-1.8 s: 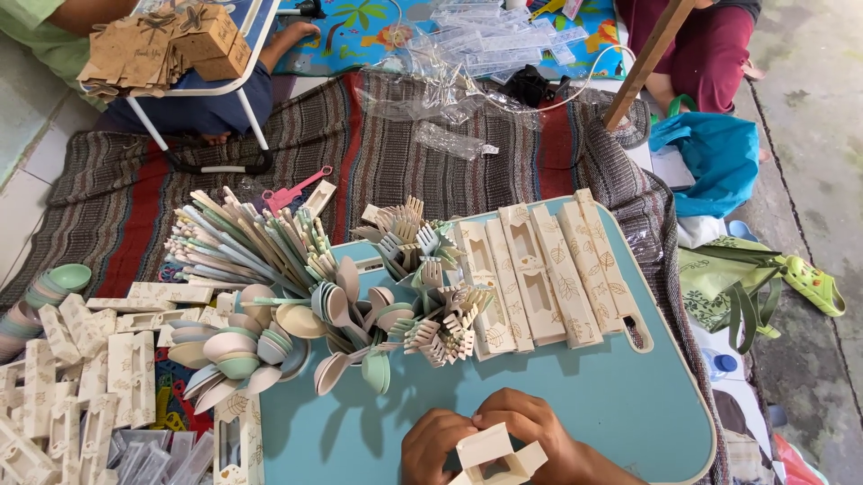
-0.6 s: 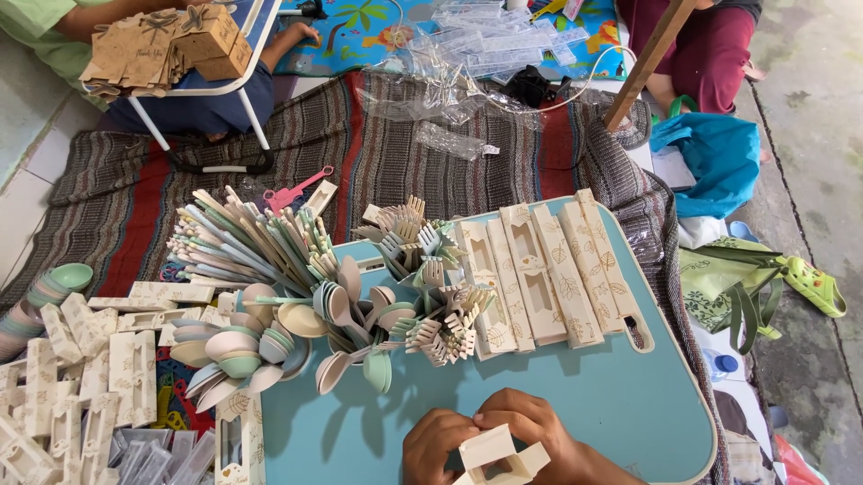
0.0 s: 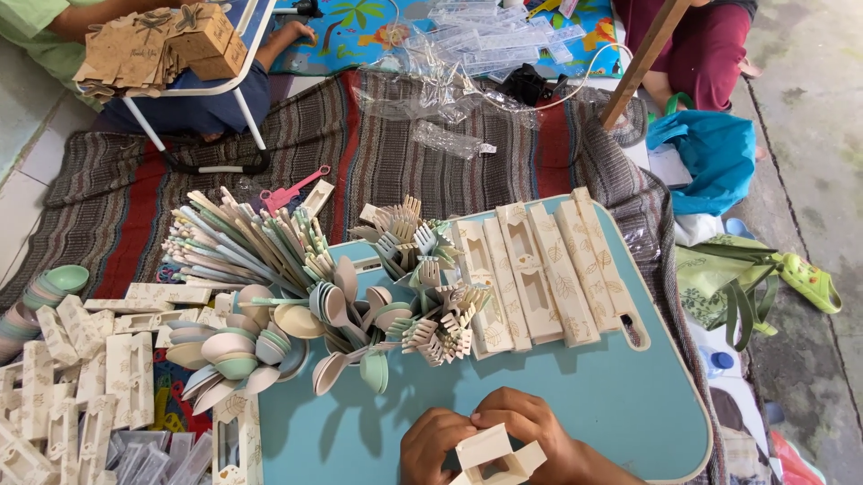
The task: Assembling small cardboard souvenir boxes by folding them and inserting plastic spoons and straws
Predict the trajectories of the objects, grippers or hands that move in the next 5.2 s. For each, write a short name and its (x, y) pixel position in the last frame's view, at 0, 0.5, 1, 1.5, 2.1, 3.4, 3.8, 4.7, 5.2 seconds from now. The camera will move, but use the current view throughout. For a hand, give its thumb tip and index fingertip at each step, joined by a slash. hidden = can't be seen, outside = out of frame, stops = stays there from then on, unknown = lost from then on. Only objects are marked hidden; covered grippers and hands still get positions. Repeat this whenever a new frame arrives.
cream leaf-print cardboard box with window: (492, 462) (491, 461) (490, 461) (491, 460) (490, 460) (489, 462) (486, 452) (412, 403) (426, 394)
left hand: (489, 446)/(472, 433) (487, 445)/(471, 431) (488, 445)/(471, 430) (487, 445)/(472, 431) (487, 445)/(472, 429) (485, 449)/(470, 433) (475, 451)/(468, 440) (427, 450)/(408, 381) (444, 428)/(420, 373)

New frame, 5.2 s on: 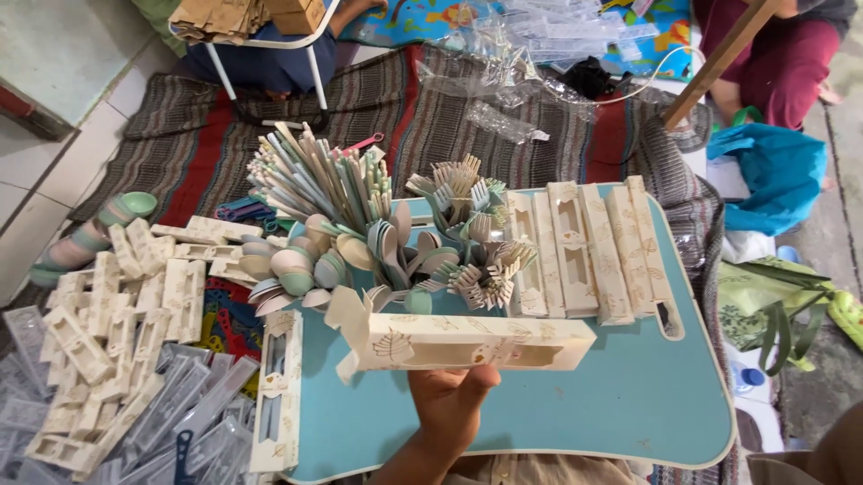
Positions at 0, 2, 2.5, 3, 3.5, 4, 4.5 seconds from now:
cream leaf-print cardboard box with window: (472, 344) (457, 381) (484, 388) (496, 395) (491, 394) stops
left hand: (489, 373)/(466, 326) (466, 413)/(458, 386) (412, 432)/(392, 375) (308, 342)/(289, 317) (340, 296)/(308, 275) (326, 290)/(310, 282) (334, 299)/(304, 269)
right hand: (719, 456)/(748, 423) (562, 336)/(548, 319) (545, 404)/(518, 345) (543, 417)/(514, 365) (537, 416)/(512, 370) stops

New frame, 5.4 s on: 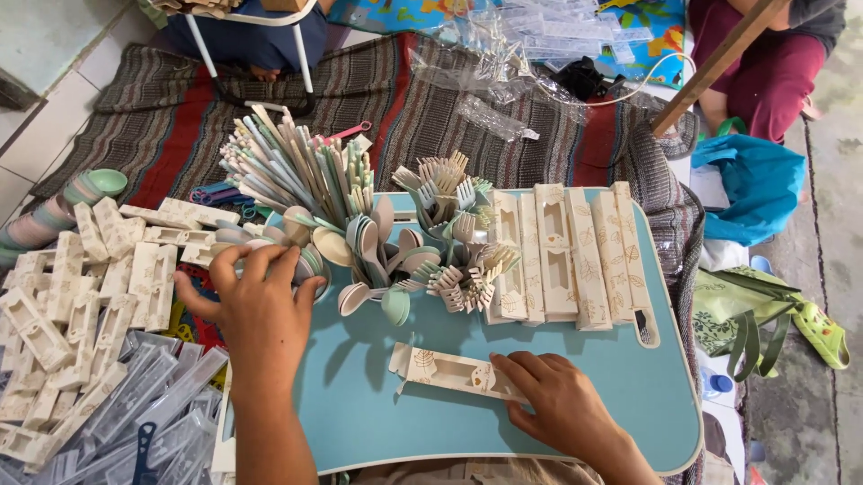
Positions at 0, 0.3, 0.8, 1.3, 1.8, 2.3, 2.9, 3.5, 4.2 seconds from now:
cream leaf-print cardboard box with window: (472, 376) (472, 376) (472, 374) (472, 373) (472, 376) (470, 380) (483, 367) (473, 383) (471, 414)
pale blue plastic spoon: hidden hidden hidden (266, 280) (310, 356) (347, 422) (345, 414) (404, 393) hidden
left hand: (326, 279)/(301, 254) (323, 274)/(302, 247) (319, 276)/(307, 253) (271, 282)/(247, 254) (371, 378)/(379, 345) (325, 391)/(320, 379) (303, 446)/(256, 475) (390, 384)/(375, 387) (448, 397)/(453, 385)
right hand: (519, 403)/(498, 356) (517, 404)/(497, 356) (517, 401)/(497, 354) (517, 402)/(497, 356) (515, 404)/(496, 355) (517, 403)/(494, 359) (512, 392)/(505, 350) (500, 400)/(508, 365) (471, 449)/(472, 407)

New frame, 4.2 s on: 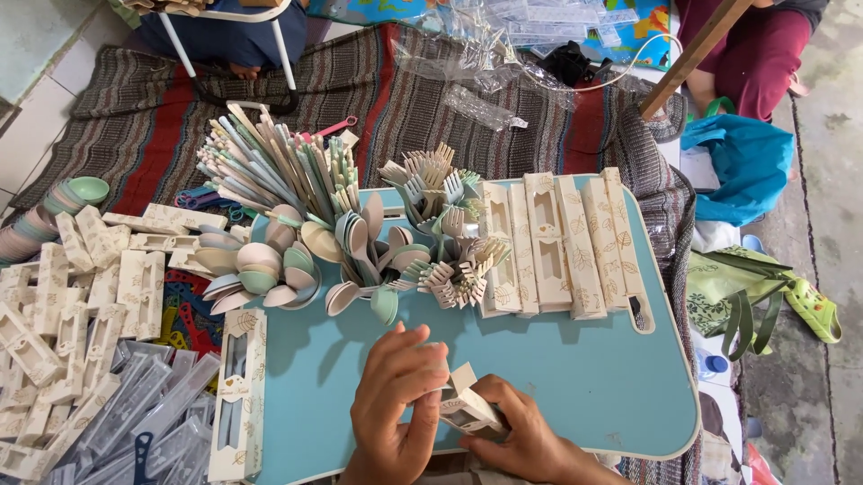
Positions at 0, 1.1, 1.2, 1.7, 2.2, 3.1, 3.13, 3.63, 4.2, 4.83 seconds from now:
cream leaf-print cardboard box with window: (468, 408) (492, 366) (497, 372) (416, 383) (453, 400) (474, 399) (477, 398) (490, 377) (470, 387) (473, 353)
pale blue plastic spoon: hidden (491, 376) (492, 383) (424, 391) (452, 406) (470, 404) (473, 403) hidden hidden (475, 359)
pale blue plastic fork: hidden hidden hidden hidden hidden (680, 232) (677, 238) (497, 412) (591, 461) (580, 308)
left hand: (441, 393)/(446, 380) (518, 394)/(470, 314) (512, 397)/(472, 326) (449, 394)/(439, 361) (479, 415)/(471, 383) (486, 409)/(459, 367) (488, 409)/(462, 366) (469, 393)/(441, 362) (470, 377)/(444, 367) (456, 382)/(454, 338)
right hand: (469, 443)/(468, 401) outside/(461, 466) (472, 480)/(460, 434) (493, 361)/(492, 334) (450, 246)/(440, 237) (760, 237)/(767, 234) (750, 246)/(762, 247) (536, 374)/(540, 347) (669, 458)/(686, 471) (617, 285)/(624, 259)

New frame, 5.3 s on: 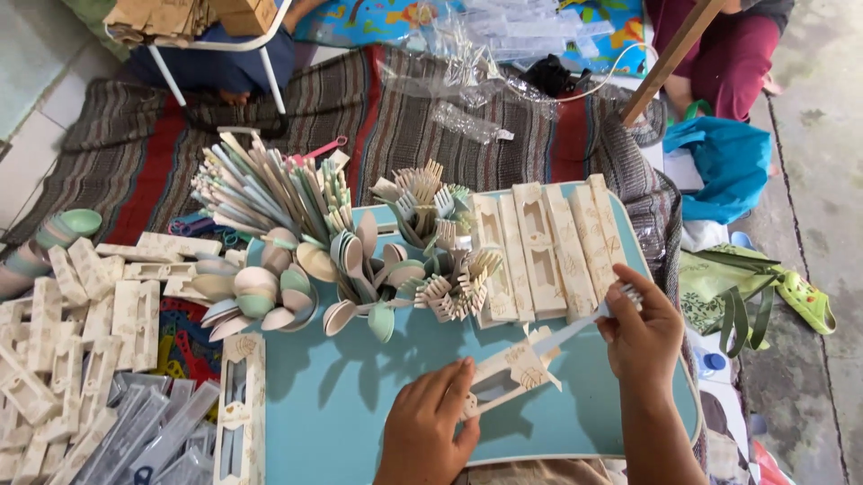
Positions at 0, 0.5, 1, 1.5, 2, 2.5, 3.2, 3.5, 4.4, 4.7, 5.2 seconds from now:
pale blue plastic fork: (583, 323) (587, 343) (588, 348) (582, 348) (580, 351) (583, 347) (584, 351) (579, 347) stops
left hand: (469, 419)/(470, 362) (476, 417)/(468, 361) (486, 424)/(484, 369) (488, 422)/(475, 366) (486, 418)/(472, 364) (481, 422)/(478, 369) stops
right hand: (614, 292)/(616, 270) (617, 325)/(621, 300) (607, 323)/(605, 298) (604, 331)/(606, 312) (599, 334)/(601, 323) (611, 324)/(611, 312) (612, 326)/(615, 309) (606, 324)/(606, 306) (604, 323)/(605, 304) stops

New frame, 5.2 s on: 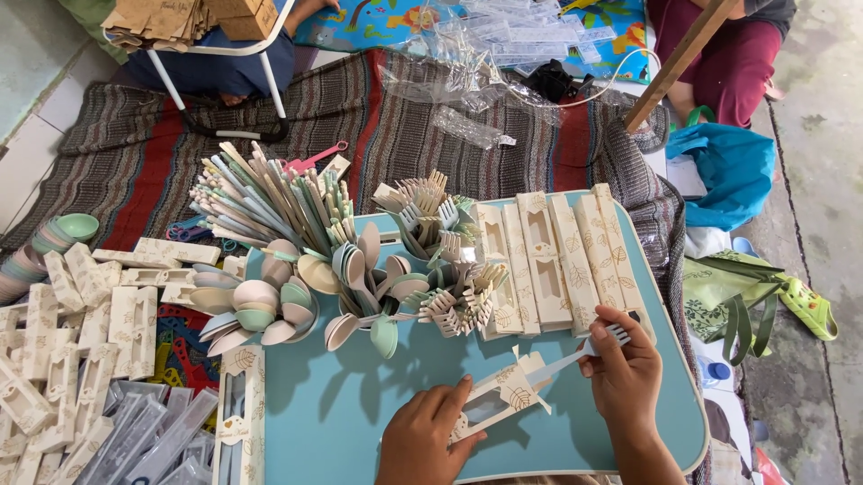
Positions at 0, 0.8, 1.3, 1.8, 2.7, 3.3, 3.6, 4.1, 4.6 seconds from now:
pale blue plastic spoon: (484, 408) (485, 414) (484, 413) (483, 417) (480, 415) (481, 403) (486, 400) (486, 400) (490, 424)
pale blue plastic fork: (577, 356) (578, 365) (580, 365) (581, 372) (572, 376) (585, 355) (596, 351) (585, 347) (580, 369)
left hand: (478, 437)/(468, 381) (472, 442)/(470, 388) (473, 442)/(468, 386) (474, 444)/(469, 388) (468, 441)/(464, 386) (486, 434)/(465, 379) (489, 421)/(469, 370) (479, 425)/(467, 370) (463, 422)/(474, 386)
right hand: (601, 329)/(600, 309) (597, 343)/(603, 340) (611, 337)/(607, 331) (610, 338)/(604, 331) (594, 351)/(582, 337) (634, 332)/(625, 323) (634, 322)/(635, 314) (616, 328)/(616, 317) (595, 345)/(588, 335)

